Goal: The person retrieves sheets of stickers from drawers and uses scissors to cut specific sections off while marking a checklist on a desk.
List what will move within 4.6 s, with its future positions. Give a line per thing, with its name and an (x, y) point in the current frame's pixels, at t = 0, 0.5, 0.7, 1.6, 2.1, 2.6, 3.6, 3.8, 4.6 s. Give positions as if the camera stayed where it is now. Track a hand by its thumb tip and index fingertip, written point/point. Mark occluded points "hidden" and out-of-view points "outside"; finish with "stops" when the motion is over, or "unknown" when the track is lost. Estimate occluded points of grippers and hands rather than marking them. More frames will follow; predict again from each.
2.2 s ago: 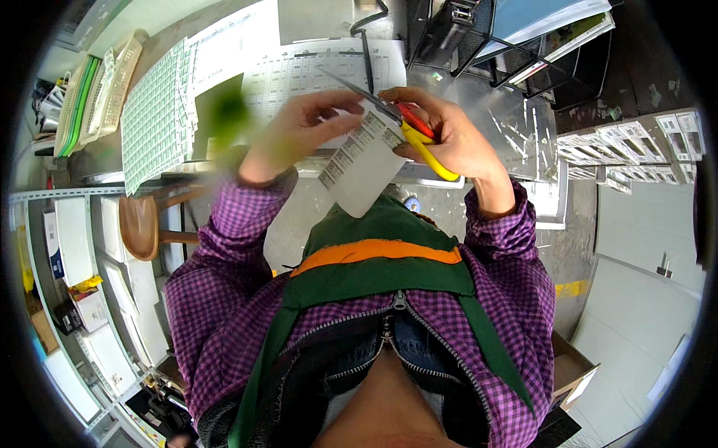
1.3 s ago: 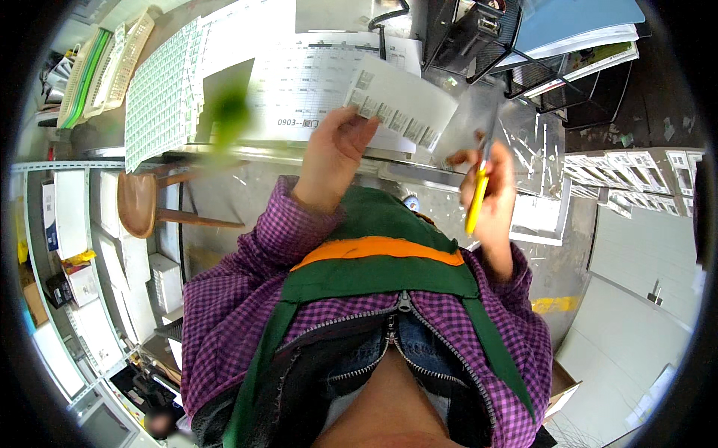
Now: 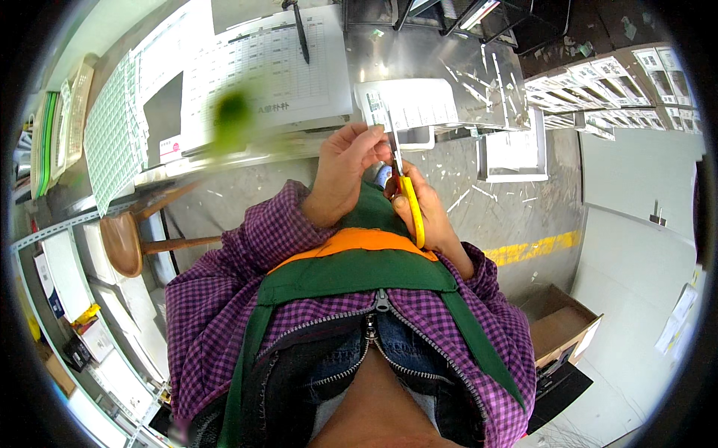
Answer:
red and yellow scissors: (401, 174) (403, 178) (401, 174) (449, 161) (431, 166) (425, 170) (435, 159) (435, 165) (434, 169)
small white barcode label sheet: (408, 103) (415, 107) (412, 104) (377, 104) (371, 92) (378, 82) (381, 111) (388, 117) (400, 150)
left hand: (374, 131)/(381, 130) (379, 135)/(386, 133) (378, 135)/(386, 133) (315, 99)/(331, 85) (311, 80)/(323, 74) (347, 79)/(350, 68) (347, 103)/(363, 70) (352, 116)/(377, 73) (372, 149)/(415, 108)
right hand: (388, 202)/(394, 161) (389, 199)/(395, 166) (387, 197)/(394, 166) (441, 182)/(422, 159) (435, 194)/(420, 163) (431, 197)/(413, 163) (434, 181)/(419, 159) (435, 191)/(420, 162) (433, 194)/(421, 164)

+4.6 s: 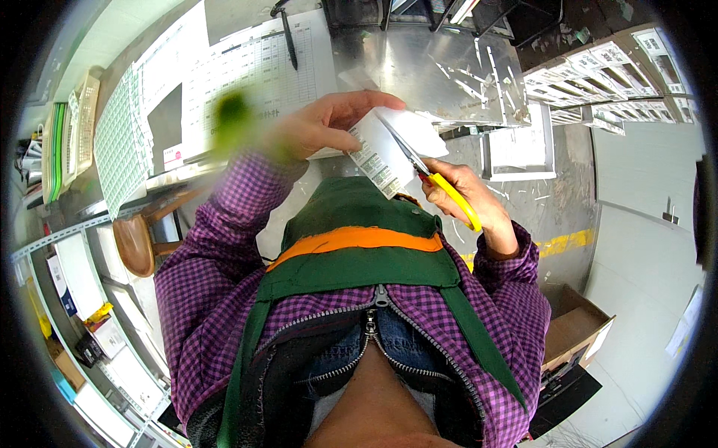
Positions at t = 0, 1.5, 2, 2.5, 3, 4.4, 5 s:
red and yellow scissors: (426, 170) (443, 65) (437, 63) stops
small white barcode label sheet: (385, 152) (334, 165) (393, 171) (398, 191) (403, 178) (211, 128) (240, 122)
blank white backing paper offcut: (424, 134) (354, 114) (439, 146) (443, 150) hidden hidden hidden
black pen: hidden hidden hidden hidden hidden (275, 39) (272, 57)
left hand: (355, 153)/(401, 108) (303, 159)/(331, 91) (384, 163)/(414, 105) (390, 187)/(424, 128) (385, 175)/(405, 122) (205, 155)/(201, 140) (261, 129)/(262, 117)
right hand: (423, 196)/(413, 165) (435, 109)/(431, 81) (457, 178)/(455, 135) (448, 165)/(440, 154) (505, 150)/(497, 150) (283, 47)/(289, 39) (265, 74)/(266, 72)

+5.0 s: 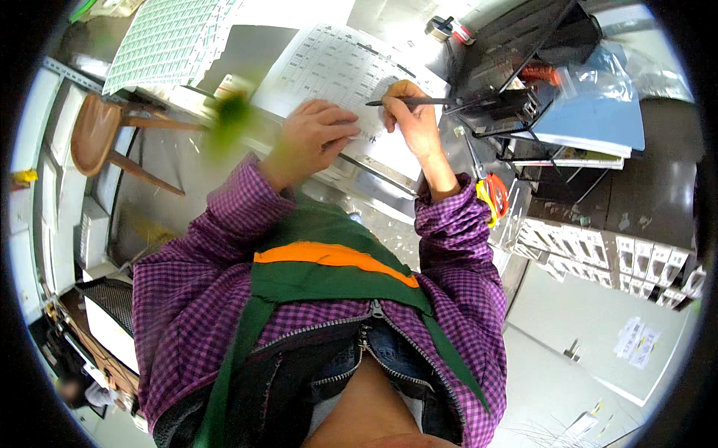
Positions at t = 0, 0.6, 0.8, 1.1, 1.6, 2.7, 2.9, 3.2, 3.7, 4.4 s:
small white barcode label sheet: (342, 124) (358, 137) stops
right hand: (384, 101)/(384, 99) (368, 116)/(372, 112) (368, 117)/(373, 114) (370, 119)/(374, 116) (371, 117)/(374, 114) (373, 117)/(377, 114) (377, 112)/(380, 109) stops

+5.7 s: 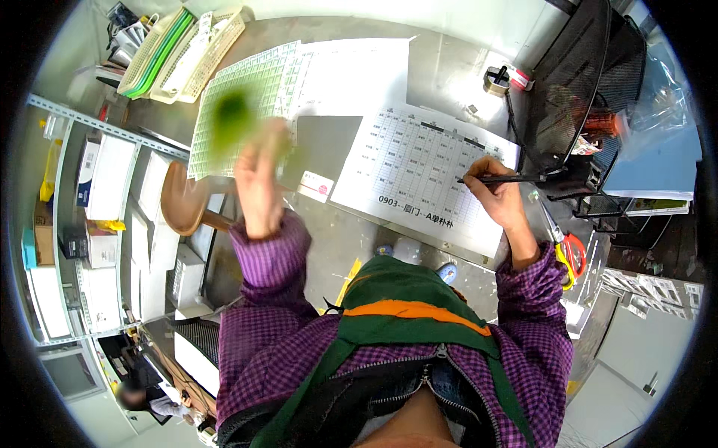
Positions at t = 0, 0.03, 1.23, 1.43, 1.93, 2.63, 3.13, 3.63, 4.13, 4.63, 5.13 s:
black pen: (500, 179) (501, 179) (497, 160) (494, 157) (486, 144) (479, 181) stops
white drawer of white label sheets: hidden hidden hidden hidden (575, 319) (575, 319) (565, 290) (577, 275) (577, 271) (627, 343) (627, 343)
left hand: (268, 145)/(270, 129) (282, 159)/(292, 140) outside outside outside outside (563, 429)/(565, 430) (570, 381)/(573, 378) (587, 356)/(589, 355) (618, 335)/(619, 330) (651, 331)/(650, 326)
right hand: (467, 180)/(471, 177) (467, 180)/(471, 177) (473, 174)/(474, 184) (474, 171)/(473, 180) (467, 169)/(470, 169) (516, 265)/(526, 257) (554, 315)/(551, 312) (563, 282)/(560, 277) (565, 270)/(562, 260) (654, 328)/(660, 302) unknown

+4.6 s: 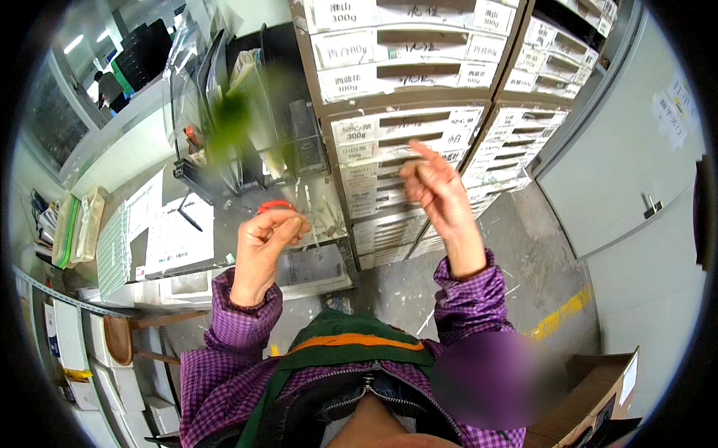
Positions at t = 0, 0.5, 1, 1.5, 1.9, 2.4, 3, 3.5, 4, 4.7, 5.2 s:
white drawer of green sticker sheets: (409, 48) (409, 48) (445, 98) (528, 77) stops
large green sticker sheet: hidden hidden (452, 90) (452, 90) (452, 90) (434, 89) (474, 16) (457, 38) (471, 143) (429, 204) (166, 279)
left hand: (296, 222)/(303, 219) (298, 178)/(306, 177) (262, 89)/(271, 82) (347, 60)/(364, 36) (350, 56)/(363, 34) (334, 70)/(361, 43) (345, 71)/(363, 23) (349, 52)/(365, 19) (355, 106)/(353, 69) (159, 175)/(212, 122) (111, 258)/(130, 243)
right hand: (426, 171)/(411, 148) (458, 67)/(434, 46) (542, 181)/(496, 119) (594, 147)/(590, 109) (527, 93)/(500, 64) (520, 124)/(482, 84) (540, 35)/(534, 28) (558, 119)/(561, 105) (572, 278)/(589, 267) (519, 328)/(513, 329) (215, 310)/(202, 305)

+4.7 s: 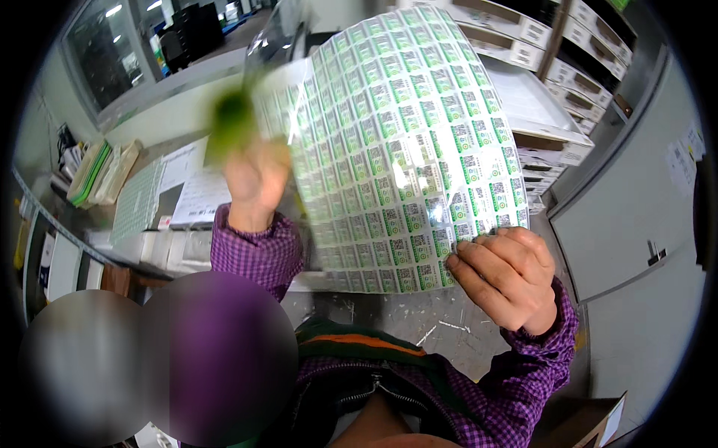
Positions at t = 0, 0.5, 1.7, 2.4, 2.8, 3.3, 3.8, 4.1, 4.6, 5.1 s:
red and yellow scissors: (297, 189) (297, 189) (285, 184) (302, 197) (246, 264) (234, 259) (232, 260) (231, 252) (219, 227) (218, 226)
large green sticker sheet: (404, 157) (192, 216) (206, 205) (203, 208) (203, 208) (205, 210) (205, 210) (206, 210) (205, 203) (204, 201)
left hand: (234, 112)/(277, 91) (144, 192)/(165, 185) (192, 246)/(203, 241) (198, 250)/(204, 244) (204, 245)/(209, 241) (205, 246)/(210, 242) (204, 246)/(209, 242) (196, 247)/(200, 241) (195, 242)/(202, 237) (195, 238)/(202, 233)
right hand: (468, 265)/(458, 255) (229, 244)/(220, 237) (287, 190)/(286, 180) (308, 205)/(309, 190) (246, 276)/(255, 274) (233, 270)/(243, 275) (231, 271)/(240, 276) (230, 256)/(244, 268) (219, 228)/(238, 238) (219, 233)/(235, 232)

